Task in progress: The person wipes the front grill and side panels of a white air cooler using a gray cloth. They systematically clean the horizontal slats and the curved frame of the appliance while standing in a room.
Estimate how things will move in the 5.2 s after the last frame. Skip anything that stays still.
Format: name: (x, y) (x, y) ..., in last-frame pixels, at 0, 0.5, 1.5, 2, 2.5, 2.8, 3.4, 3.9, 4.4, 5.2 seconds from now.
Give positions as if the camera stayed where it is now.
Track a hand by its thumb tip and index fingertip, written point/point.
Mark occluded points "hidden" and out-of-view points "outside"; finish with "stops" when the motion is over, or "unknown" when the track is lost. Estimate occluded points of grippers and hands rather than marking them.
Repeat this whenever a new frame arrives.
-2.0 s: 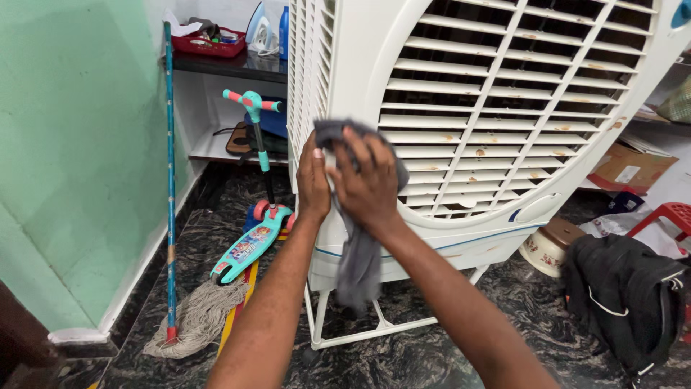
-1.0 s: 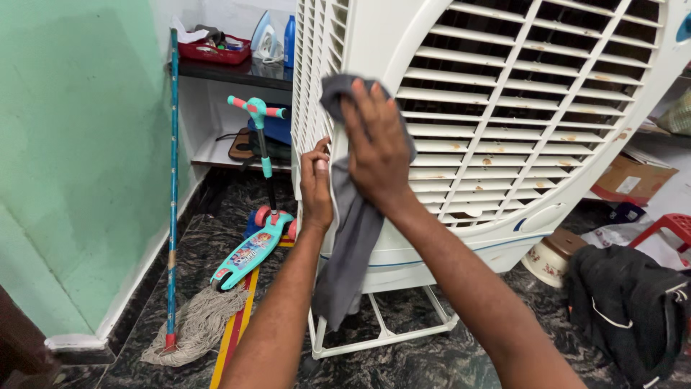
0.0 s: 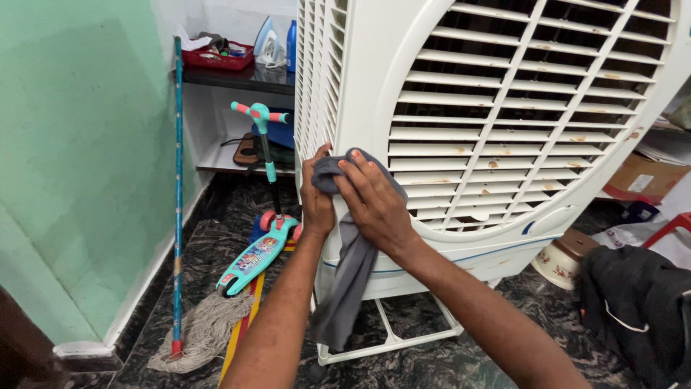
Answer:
gray cloth: (352, 240) (357, 245) (357, 213) (361, 236) (363, 179) (357, 250) (378, 272) (370, 259) (381, 284) (381, 259)
left hand: (327, 171)/(328, 152) (333, 174)/(330, 162) (321, 168)/(328, 161) (314, 165)/(325, 160) (314, 165)/(328, 162) (319, 166)/(330, 161) (342, 169)/(334, 145) (320, 161)/(339, 154) (360, 182)/(342, 155) (342, 175)/(342, 155)
right hand: (351, 189)/(338, 171) (354, 195)/(341, 180) (332, 163)/(334, 149) (347, 193)/(339, 187) (352, 109)/(366, 72) (334, 224)/(347, 190) (386, 238)/(381, 231) (348, 222)/(350, 213) (362, 270)/(362, 265) (361, 226)/(356, 219)

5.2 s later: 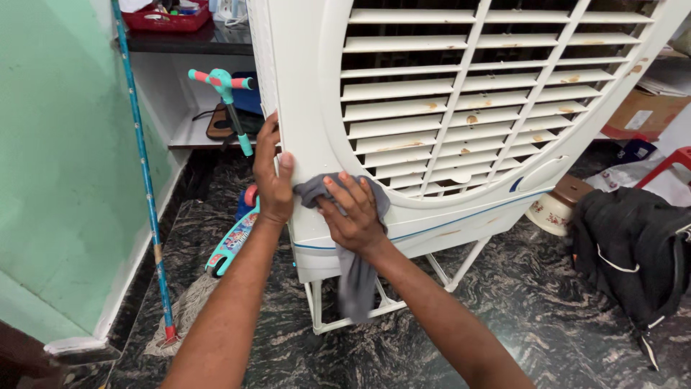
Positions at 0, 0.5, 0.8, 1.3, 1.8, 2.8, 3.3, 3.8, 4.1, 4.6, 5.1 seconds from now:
gray cloth: (352, 240) (371, 251) (364, 238) (346, 263) (393, 249) (403, 241) (308, 215) (355, 218) (426, 238) (383, 260) (378, 217)
left hand: (288, 152)/(291, 126) (282, 147)/(290, 124) (281, 147)/(289, 124) (281, 147)/(288, 122) (281, 147)/(294, 125) (281, 149)/(293, 125) (256, 147)/(280, 118) (324, 165)/(288, 125) (322, 165)/(289, 124) (307, 161)/(278, 122) (308, 159)/(277, 119)
right hand: (327, 205)/(321, 198) (351, 229)/(343, 227) (347, 223)/(337, 222) (361, 223)/(353, 220) (369, 236)/(368, 237) (369, 233)/(369, 224) (302, 172)/(274, 156) (347, 229)/(342, 230) (436, 226)/(425, 214) (400, 191)/(414, 178) (381, 191)/(392, 178)

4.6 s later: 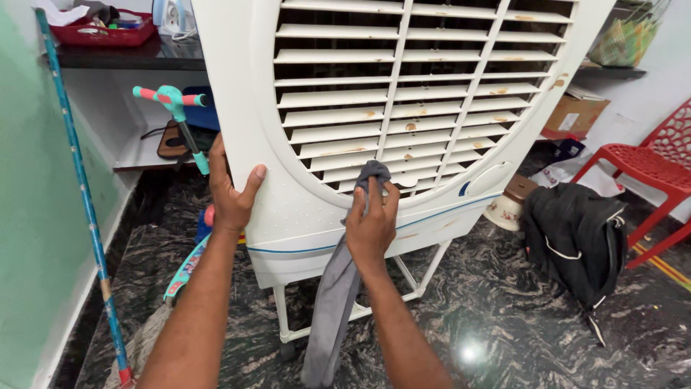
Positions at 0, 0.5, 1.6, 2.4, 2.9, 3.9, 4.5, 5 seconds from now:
gray cloth: (345, 259) (339, 218) (320, 260) (395, 252) (370, 275) (324, 264) (427, 240) (399, 264)
left hand: (264, 168)/(232, 131) (265, 166)/(230, 128) (239, 183)/(209, 150) (165, 238)/(132, 198) (205, 178)/(164, 141) (255, 167)/(222, 136) (255, 170)/(215, 145) (364, 222)/(355, 189)
right hand: (357, 191)/(370, 179) (339, 193)/(350, 180) (318, 225)/(325, 205) (369, 255)/(385, 220) (392, 201)/(399, 165) (323, 213)/(317, 173) (408, 219)/(405, 188) (381, 206)/(380, 172)

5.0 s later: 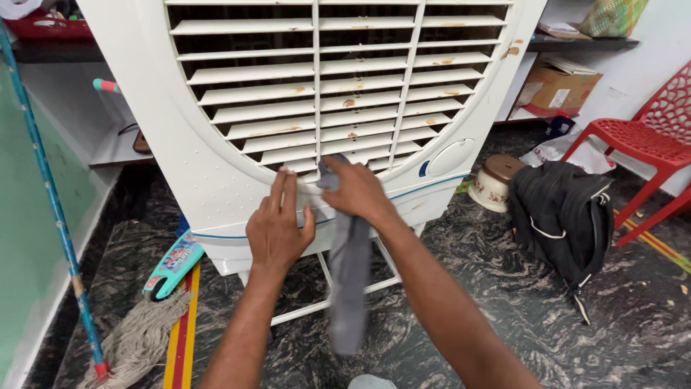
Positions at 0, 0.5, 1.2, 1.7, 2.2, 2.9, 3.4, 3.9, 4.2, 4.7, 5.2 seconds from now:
gray cloth: (348, 249) (374, 233) (377, 242) (410, 224) (423, 222) (335, 264) (325, 231) (313, 249) (282, 241) (322, 247) (314, 238)
left hand: (304, 206)/(289, 172) (290, 210)/(285, 174) (291, 213)/(294, 177) (300, 215)/(296, 180) (300, 215)/(297, 181) (298, 220)/(297, 184) (289, 220)/(292, 191) (225, 177)/(164, 159) (225, 176)/(170, 157) (226, 176)/(166, 153) (226, 177)/(165, 154)
right hand: (327, 190)/(326, 157) (380, 189)/(374, 154) (384, 193)/(393, 158) (402, 179)/(401, 145) (420, 181)/(421, 143) (313, 210)/(314, 162) (320, 206)/(300, 160) (278, 190)/(280, 150) (270, 206)/(261, 155) (288, 193)/(292, 135) (307, 177)/(307, 126)

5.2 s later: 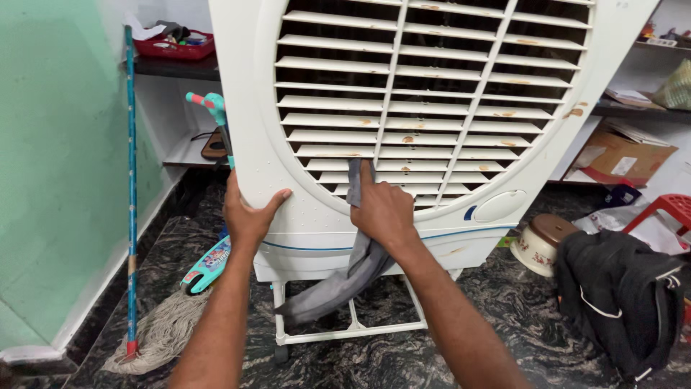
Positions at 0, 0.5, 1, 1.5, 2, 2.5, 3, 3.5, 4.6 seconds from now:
gray cloth: (356, 263) (348, 270) (328, 265) (337, 261) (308, 267) (352, 265) (326, 275) (407, 264) (403, 242)
left hand: (289, 193)/(243, 164) (290, 192)/(240, 164) (288, 193)/(238, 164) (290, 194)/(238, 165) (289, 194)/(240, 165) (289, 195)/(239, 166) (289, 196)/(240, 168) (363, 212)/(356, 187) (357, 227)/(352, 179)
right hand: (360, 204)/(368, 157) (336, 225)/(372, 178) (330, 218)/(366, 177) (329, 215)/(359, 174) (305, 229)/(317, 179) (326, 196)/(351, 157) (331, 232)/(328, 189) (379, 199)/(389, 159) (382, 203)/(387, 161)

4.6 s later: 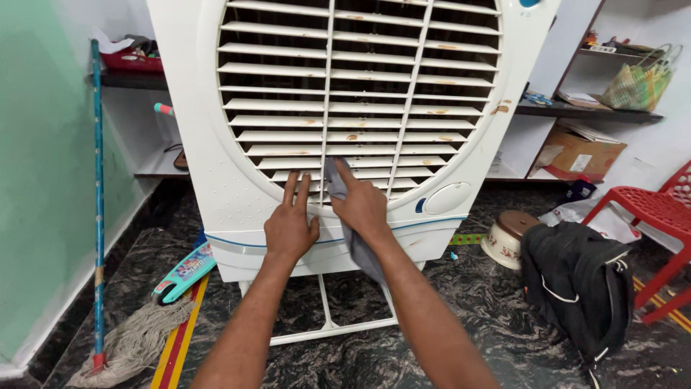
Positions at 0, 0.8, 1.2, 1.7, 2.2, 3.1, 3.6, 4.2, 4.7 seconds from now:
gray cloth: (356, 232) (357, 258) (387, 248) (376, 251) (433, 269) (406, 261) (395, 272) (404, 287) (444, 249)
left hand: (313, 220)/(306, 176) (311, 226)/(307, 176) (310, 225)/(306, 177) (304, 228)/(305, 176) (308, 227)/(305, 175) (402, 232)/(397, 202) (395, 216)/(404, 208) (386, 227)/(385, 223) (356, 231)/(349, 207)
right hand: (336, 198)/(339, 159) (339, 205)/(341, 162) (381, 196)/(393, 161) (383, 198)/(397, 160) (460, 196)/(483, 192) (432, 223)/(422, 214) (423, 237)/(425, 222) (407, 250)/(398, 242) (440, 180)/(447, 175)

